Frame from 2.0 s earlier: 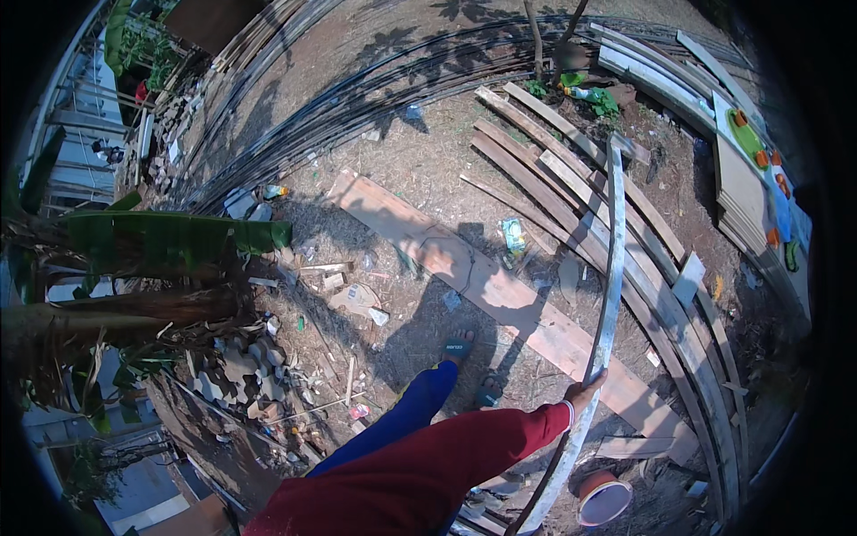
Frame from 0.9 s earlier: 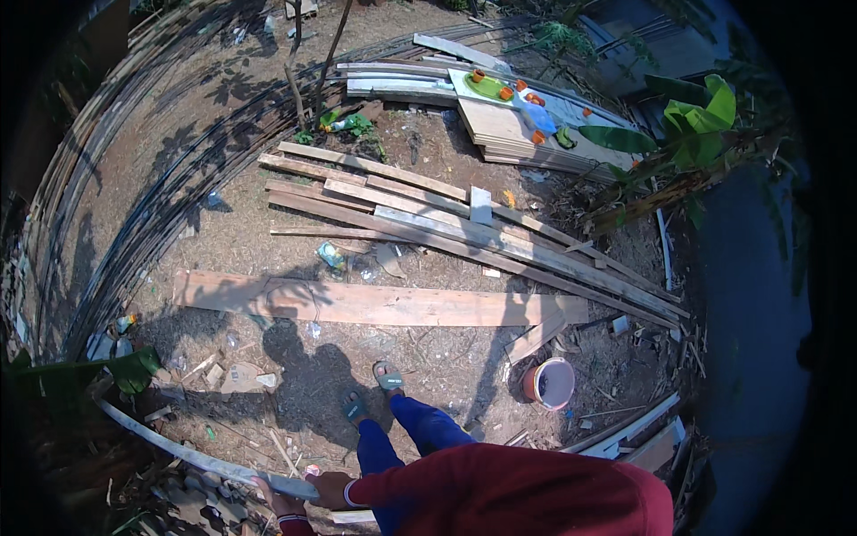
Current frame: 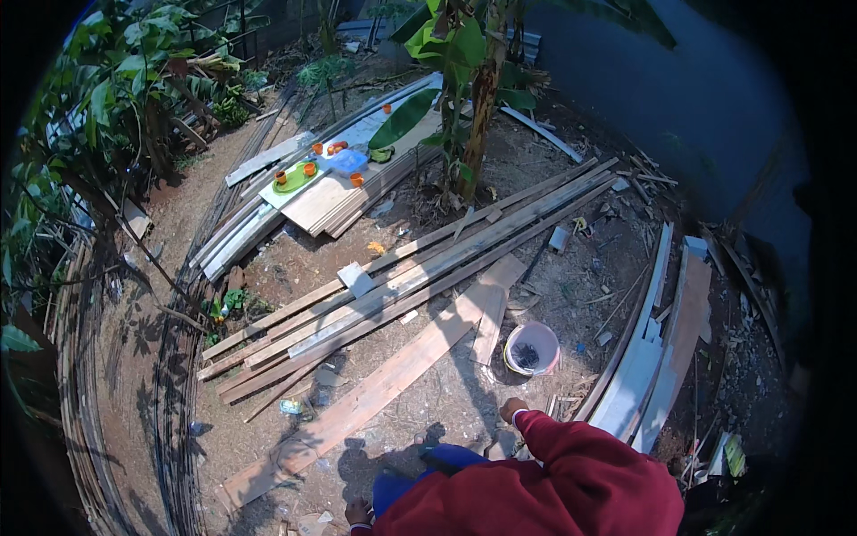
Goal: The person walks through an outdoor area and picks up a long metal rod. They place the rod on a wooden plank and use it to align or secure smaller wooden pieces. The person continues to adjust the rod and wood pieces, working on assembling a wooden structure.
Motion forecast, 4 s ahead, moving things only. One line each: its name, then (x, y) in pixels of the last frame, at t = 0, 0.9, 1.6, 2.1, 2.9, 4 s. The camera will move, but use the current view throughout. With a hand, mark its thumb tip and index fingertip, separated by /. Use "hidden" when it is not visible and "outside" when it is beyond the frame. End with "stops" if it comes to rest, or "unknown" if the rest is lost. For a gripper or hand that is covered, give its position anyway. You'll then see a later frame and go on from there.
long weathered wooden beam: (449, 260) (449, 260) (449, 260) (420, 291) (395, 300) (424, 285)
left hand: (357, 491)/(361, 492) (278, 401)/(279, 407) (335, 353)/(325, 344) (349, 336)/(342, 322) (304, 352)/(296, 353) (280, 381)/(286, 391)
right hand: (499, 412)/(505, 414) (393, 405)/(401, 403) (343, 379)/(353, 379) (352, 365)/(355, 367) (357, 362)/(358, 364) (355, 384)/(358, 395)

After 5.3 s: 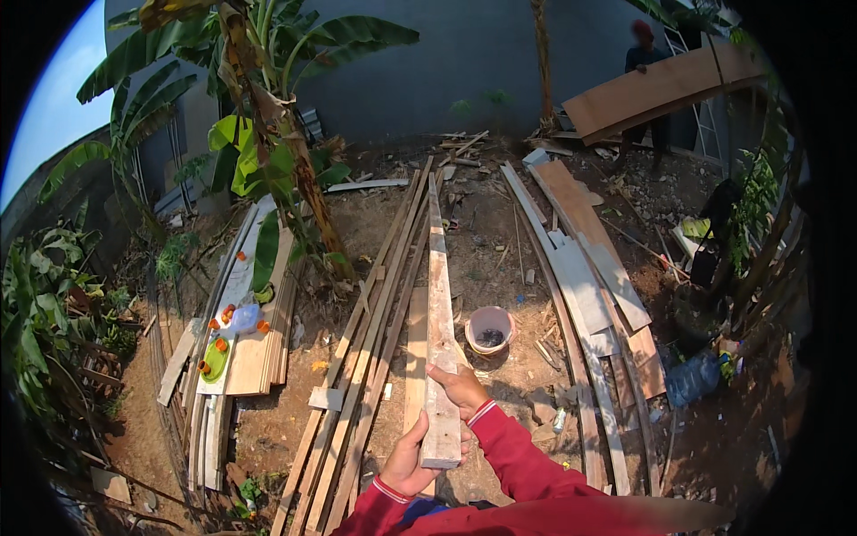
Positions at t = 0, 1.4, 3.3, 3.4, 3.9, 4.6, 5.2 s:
long weathered wooden beam: (439, 288) (453, 383) outside outside outside hidden hidden
left hand: (418, 412)/(458, 418) (424, 393)/(447, 414) outside outside outside unknown
right hand: (432, 363)/(434, 370) outside/(472, 531) unknown

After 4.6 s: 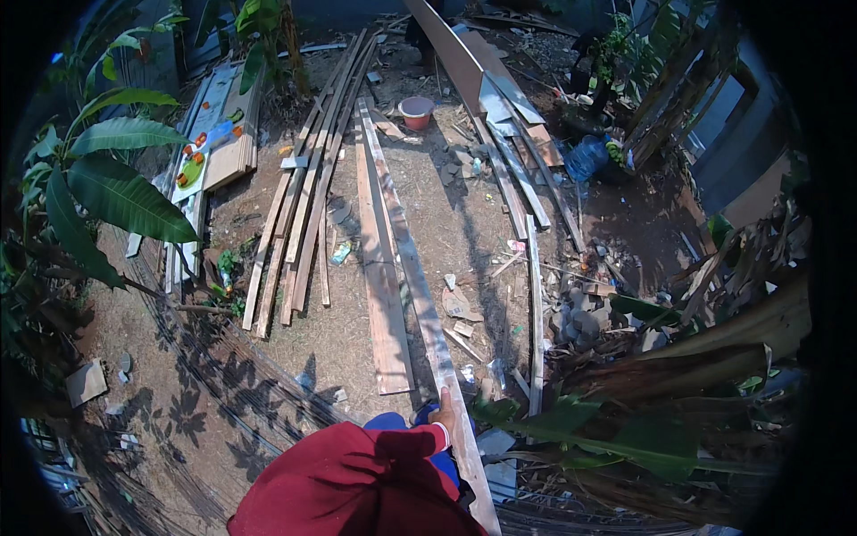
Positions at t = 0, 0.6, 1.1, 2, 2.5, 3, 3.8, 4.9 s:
long weathered wooden beam: (416, 281) (428, 359) (402, 358) (320, 289) stops
left hand: (444, 389)/(433, 414) (328, 443)/(327, 450) (337, 475)/(338, 476) (250, 532)/(255, 532) (229, 515)/(239, 518) (233, 515)/(243, 516) (181, 498)/(187, 497) (166, 465)/(172, 468)
right hand: outside outside outside (389, 532)/(403, 534) (346, 504)/(355, 499) (238, 432)/(246, 433) (194, 447)/(204, 446) (199, 305)/(206, 298)

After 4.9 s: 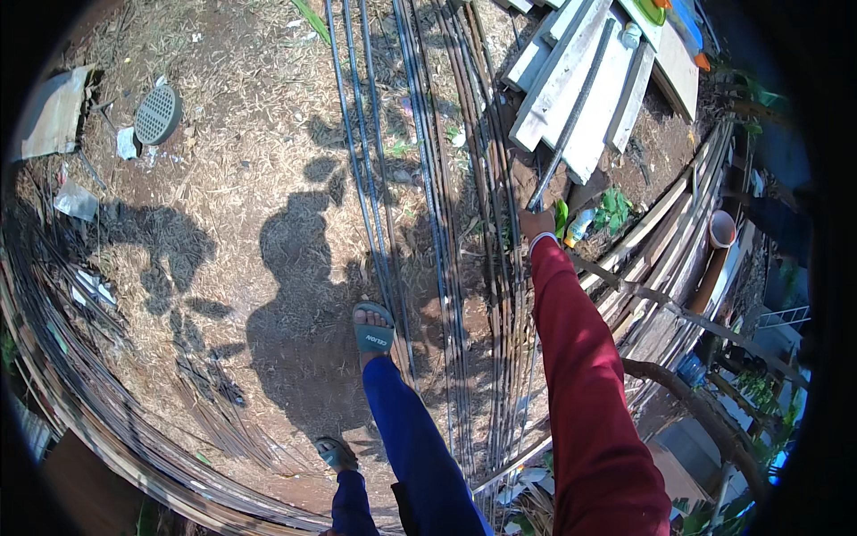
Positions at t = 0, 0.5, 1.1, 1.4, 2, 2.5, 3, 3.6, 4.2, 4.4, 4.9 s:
dark metal rod with hooked end: (573, 118) (547, 180) outside outside outside outside outside (514, 520) (561, 468) (563, 472) (554, 470)
left hand: (335, 535)/(337, 530) (302, 509)/(308, 502) (265, 520)/(258, 494) outside outside outside (498, 528)/(486, 518) (527, 514)/(517, 513) (594, 491)/(596, 483) (613, 462)/(615, 452) (611, 452)/(612, 443)
right hand: (519, 208)/(538, 211) (473, 306)/(470, 314) outside outside outside outside outside (508, 529)/(501, 529) (557, 475)/(553, 475) (563, 478)/(558, 477) (554, 477)/(549, 479)

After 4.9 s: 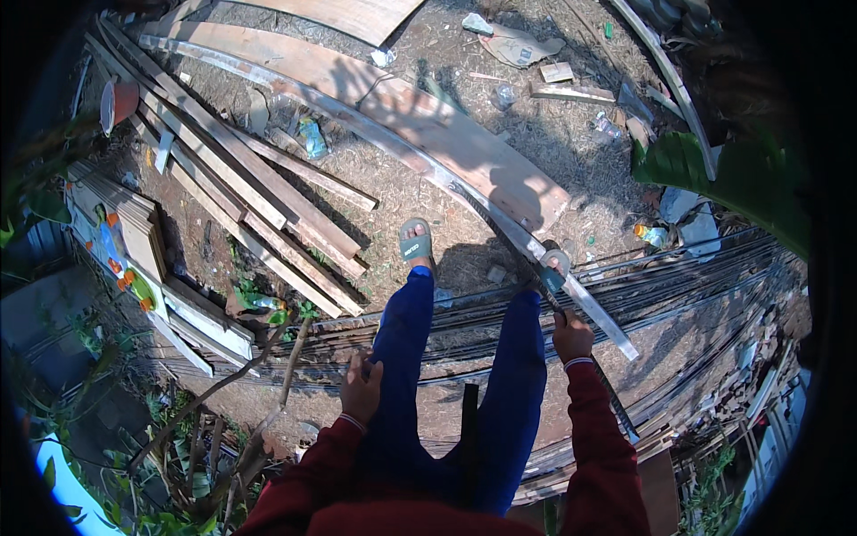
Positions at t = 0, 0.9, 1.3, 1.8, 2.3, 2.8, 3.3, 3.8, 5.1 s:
dark metal rod with hooked end: (552, 300) (544, 260) (553, 249) (557, 276) (542, 243) (549, 266) (547, 251) (543, 251) (552, 274)
left hand: (381, 364)/(372, 353) (510, 238)/(510, 249) (533, 228)/(544, 238) (533, 243)/(543, 259) (530, 228)/(538, 246) (521, 232)/(527, 246) (523, 225)/(529, 241) (503, 225)/(507, 237) (490, 258)/(493, 261)
right hand: (557, 315)/(564, 317) (569, 280)/(580, 284) (583, 274)/(589, 273) (583, 303)/(587, 304) (580, 262)/(584, 267) (581, 299)/(587, 300) (586, 274)/(590, 278) (582, 264)/(587, 271) (567, 306)/(580, 314)

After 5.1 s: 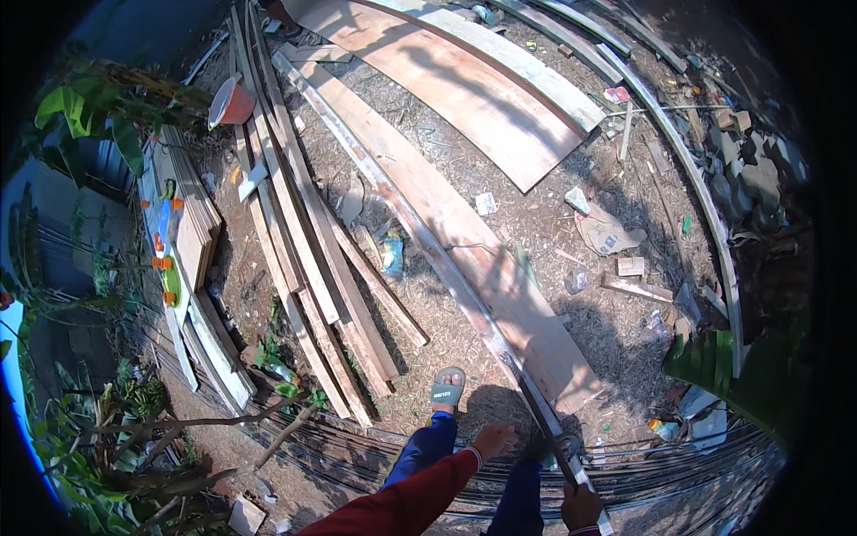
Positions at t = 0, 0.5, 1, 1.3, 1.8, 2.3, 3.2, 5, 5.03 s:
dark metal rod with hooked end: (561, 458) (600, 362) (587, 246) (570, 238) (473, 219) (470, 231) (483, 232) stops
left hand: (511, 428)/(513, 431) (364, 417)/(369, 420) (478, 507)/(483, 508) (552, 520)/(554, 516) (623, 450)/(623, 448) (611, 416)/(611, 415) (529, 392)/(522, 404) (525, 363)/(525, 356) (525, 362)/(527, 354)
right hand: (564, 489)/(573, 497) (579, 374)/(590, 373) (561, 287)/(569, 281) (560, 269)/(567, 257) (481, 245)/(480, 225) (458, 212)/(453, 199) (471, 209)/(462, 192) (471, 200)/(463, 179) (473, 194)/(465, 172)

